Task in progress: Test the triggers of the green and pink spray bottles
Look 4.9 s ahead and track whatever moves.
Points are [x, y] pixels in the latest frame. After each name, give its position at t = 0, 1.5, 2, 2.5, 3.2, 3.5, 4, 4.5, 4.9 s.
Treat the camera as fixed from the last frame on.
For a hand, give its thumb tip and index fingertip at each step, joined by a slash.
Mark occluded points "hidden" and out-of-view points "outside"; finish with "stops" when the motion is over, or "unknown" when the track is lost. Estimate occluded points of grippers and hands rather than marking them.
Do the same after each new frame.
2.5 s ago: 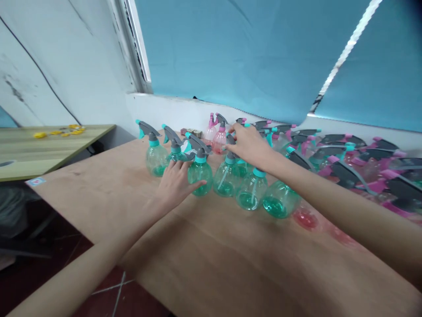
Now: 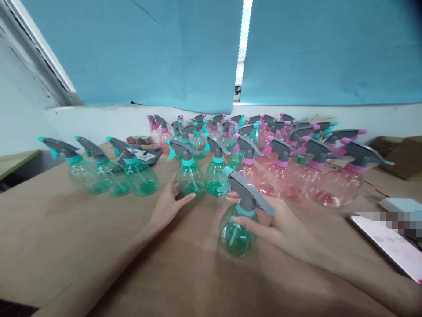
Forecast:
green spray bottle with grey head: [240, 225] [241, 224] [276, 233] [278, 231] [281, 228] stops
left hand: [193, 192]/[181, 171] [198, 219]/[199, 205] [245, 225]/[246, 208] [246, 224]/[247, 208] [246, 224]/[250, 209] [247, 223]/[250, 213] [246, 225]/[250, 211] [246, 224]/[249, 213] [246, 224]/[248, 209]
right hand: [238, 222]/[236, 212] [233, 208]/[219, 182] [275, 214]/[272, 209] unknown

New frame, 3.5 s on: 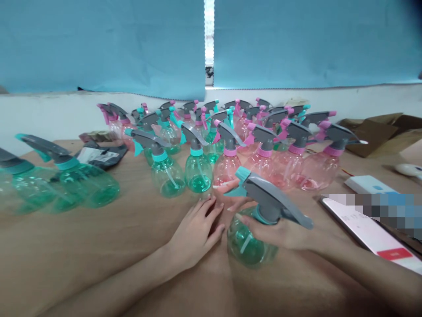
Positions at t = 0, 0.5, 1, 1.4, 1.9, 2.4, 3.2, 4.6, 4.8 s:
right hand: [238, 215]/[222, 189] [243, 216]/[229, 213] [245, 218]/[218, 198] [247, 218]/[242, 223] [238, 214]/[218, 200] [238, 212]/[235, 216] [241, 212]/[228, 216] [242, 214]/[219, 191] [242, 214]/[215, 190]

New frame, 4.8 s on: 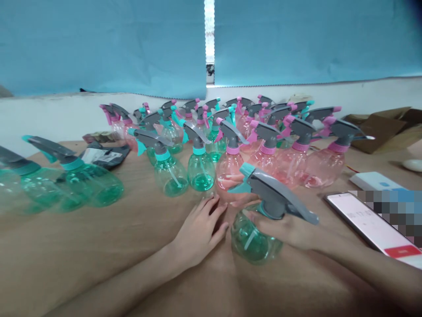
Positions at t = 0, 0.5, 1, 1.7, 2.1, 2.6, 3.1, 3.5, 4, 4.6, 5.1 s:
right hand: [246, 212]/[219, 188] [246, 212]/[223, 201] [238, 209]/[230, 205] [240, 202]/[236, 201] [241, 204]/[233, 200] [250, 210]/[237, 204] [245, 208]/[230, 203] [244, 204]/[233, 198] [243, 203]/[234, 196] [248, 207]/[234, 201] [252, 204]/[244, 216]

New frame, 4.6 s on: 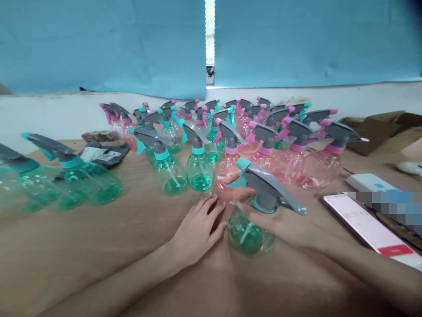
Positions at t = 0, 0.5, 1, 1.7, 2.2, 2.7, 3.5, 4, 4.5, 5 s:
green spray bottle with grey head: [254, 223] [257, 223] [255, 220] [221, 232] [128, 238] [129, 191] [129, 180] [130, 175] stops
green spray bottle with grey head: [169, 171] [169, 171] [169, 171] [169, 171] [169, 171] [167, 176] [174, 176] [173, 176] [193, 217] [253, 235]
left hand: [224, 223]/[225, 210] [224, 223]/[226, 207] [224, 223]/[226, 207] [210, 265]/[207, 223] [138, 255]/[118, 225] [129, 203]/[111, 190] [133, 191]/[115, 170] [104, 227]/[108, 209] [189, 252]/[178, 200] [265, 294]/[244, 215]
right hand: [245, 206]/[232, 200] [250, 203]/[241, 214] [243, 203]/[230, 196] [195, 218]/[193, 197] [50, 251]/[88, 215] [125, 151]/[140, 138] [145, 148]/[162, 148] [144, 150]/[161, 149] [152, 195]/[192, 203] [234, 232]/[228, 199]

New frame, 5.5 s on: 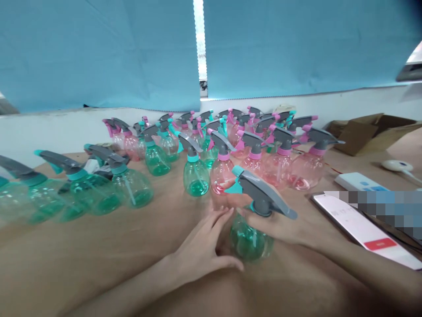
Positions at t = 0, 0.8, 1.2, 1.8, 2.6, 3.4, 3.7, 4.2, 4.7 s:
left hand: [245, 274]/[234, 211] [229, 245]/[226, 212] [230, 245]/[227, 214] unknown
right hand: [244, 207]/[254, 217] [246, 210]/[258, 218] [240, 198]/[234, 194] [239, 200]/[237, 205] [242, 198]/[226, 183] [245, 201]/[240, 201] [240, 198]/[238, 197] [238, 199]/[233, 195] [237, 199]/[230, 193]

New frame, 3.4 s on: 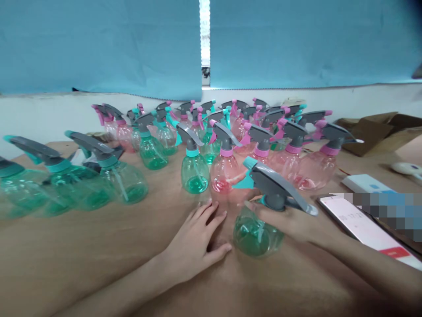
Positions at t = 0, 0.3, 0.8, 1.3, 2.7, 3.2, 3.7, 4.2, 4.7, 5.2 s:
right hand: [250, 203]/[245, 202] [245, 201]/[242, 198] [243, 201]/[237, 196] [241, 202]/[234, 194] unknown

